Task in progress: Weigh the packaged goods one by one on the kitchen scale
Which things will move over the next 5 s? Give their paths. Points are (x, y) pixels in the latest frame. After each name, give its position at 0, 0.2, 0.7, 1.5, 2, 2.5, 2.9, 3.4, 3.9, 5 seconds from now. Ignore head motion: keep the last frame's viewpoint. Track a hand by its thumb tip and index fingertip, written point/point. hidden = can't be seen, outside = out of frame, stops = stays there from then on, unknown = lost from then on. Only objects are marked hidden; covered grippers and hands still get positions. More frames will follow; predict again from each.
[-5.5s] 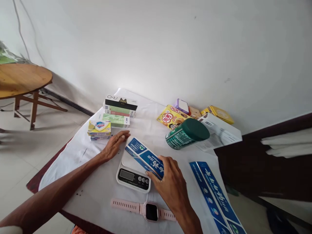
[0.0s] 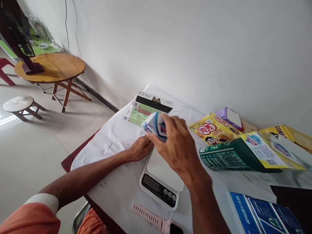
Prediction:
white and blue soap box: (157, 126) (176, 153) (172, 164) (304, 163) (293, 144) stops
light green carton: (136, 117) (136, 117) (136, 117) (136, 117) (136, 117) (136, 117) (137, 118) (171, 142) (177, 170) (250, 230)
right hand: (148, 130)/(155, 117) (166, 154)/(176, 141) (172, 173)/(192, 156) (300, 174)/outside (296, 150)/outside (151, 129)/(156, 117) (141, 124)/(142, 116) (167, 147)/(178, 136) (171, 175)/(186, 162) (237, 227)/(256, 227)

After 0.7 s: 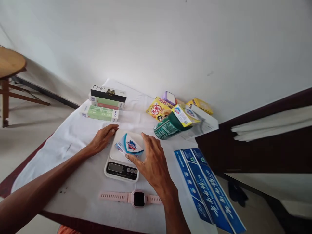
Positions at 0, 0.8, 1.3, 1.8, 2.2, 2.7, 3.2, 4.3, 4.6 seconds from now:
white and blue soap box: (130, 146) (195, 118) (195, 108) stops
light green carton: (100, 114) (100, 114) (100, 114) (100, 114) (96, 113) (120, 126) (130, 148) (179, 171) (178, 171)
right hand: (127, 153)/(139, 133) (186, 123)/(201, 114) (190, 111)/(207, 105) (102, 119)/(104, 107) (101, 118)/(100, 110) (116, 132)/(126, 120) (127, 155)/(138, 140) (174, 172)/(185, 167) (171, 170)/(183, 164)

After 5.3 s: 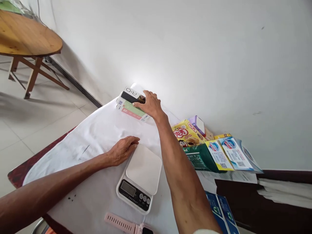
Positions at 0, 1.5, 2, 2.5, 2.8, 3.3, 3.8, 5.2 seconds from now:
black and white R&O box: (139, 98) (157, 184) (217, 224) (215, 227) outside stops
light green carton: (134, 109) (134, 109) (134, 109) (134, 109) (134, 109) (132, 103) (167, 157) outside
left hand: (136, 145)/(141, 142) (141, 146)/(141, 142) (141, 146)/(141, 141) (141, 146)/(141, 141) (138, 145)/(141, 142) (136, 144)/(140, 142) (137, 140)/(139, 141) (142, 139)/(141, 139)
right hand: (136, 104)/(141, 96) (148, 186)/(157, 173) (200, 224)/(216, 218) (197, 217)/(220, 214) (165, 159)/(172, 149) (131, 109)/(135, 102) (160, 162)/(172, 152) outside

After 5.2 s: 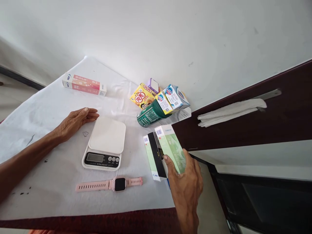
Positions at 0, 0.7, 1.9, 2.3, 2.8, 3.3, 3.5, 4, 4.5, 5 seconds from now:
light green carton: (174, 151) (170, 157) stops
pink carton: (85, 84) (85, 84) (105, 138) (105, 138) (138, 144) (182, 154) (181, 153) (180, 154) (117, 136) (115, 138)
left hand: (91, 108)/(97, 111) (88, 108)/(97, 113) (77, 99)/(94, 110) (81, 99)/(95, 110) (86, 102)/(96, 111) (86, 102)/(96, 110) (86, 103)/(95, 110) (87, 103)/(96, 111) (85, 103)/(96, 111) (100, 125)/(99, 105)
right hand: (166, 157)/(183, 148) (120, 124)/(126, 114) (101, 144)/(112, 133) (106, 147)/(122, 124) (136, 156)/(150, 142) (179, 162)/(192, 155) (178, 161)/(191, 154) (176, 160)/(189, 153) (120, 147)/(127, 132) (134, 135)/(131, 127)

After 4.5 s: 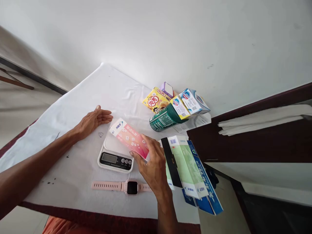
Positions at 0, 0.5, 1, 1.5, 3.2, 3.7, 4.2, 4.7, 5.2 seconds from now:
light green carton: (188, 166) (188, 166) (188, 166) (188, 166) (206, 166) (127, 132) (129, 133) (121, 73) (118, 76)
pink carton: (132, 139) (130, 140) (136, 142) (111, 86) (120, 84) stops
left hand: (103, 106)/(111, 114) (116, 127)/(116, 108) (127, 147)/(134, 131) (111, 91)/(110, 82) (190, 163)/(207, 152) (119, 141)/(127, 127) (118, 141)/(129, 125) (114, 78)/(115, 67) (114, 80)/(115, 71)
right hand: (134, 150)/(141, 135) (148, 139)/(145, 131) (158, 137)/(144, 133) (162, 137)/(146, 137) unknown

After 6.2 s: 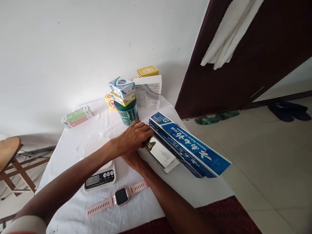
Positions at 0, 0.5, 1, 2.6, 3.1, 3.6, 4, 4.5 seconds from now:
light green carton: (171, 166) (171, 166) (171, 166) (171, 166) (160, 152) (108, 143) (97, 152) (96, 153)
black and white R&O box: (156, 149) (97, 148) (93, 154) (71, 113) stops
left hand: (143, 140)/(150, 139) (93, 156)/(91, 148) (89, 161)/(88, 141) (101, 126)/(100, 124) (147, 145)/(159, 141) (103, 153)/(105, 137) (92, 163)/(94, 145) (89, 161)/(91, 147)

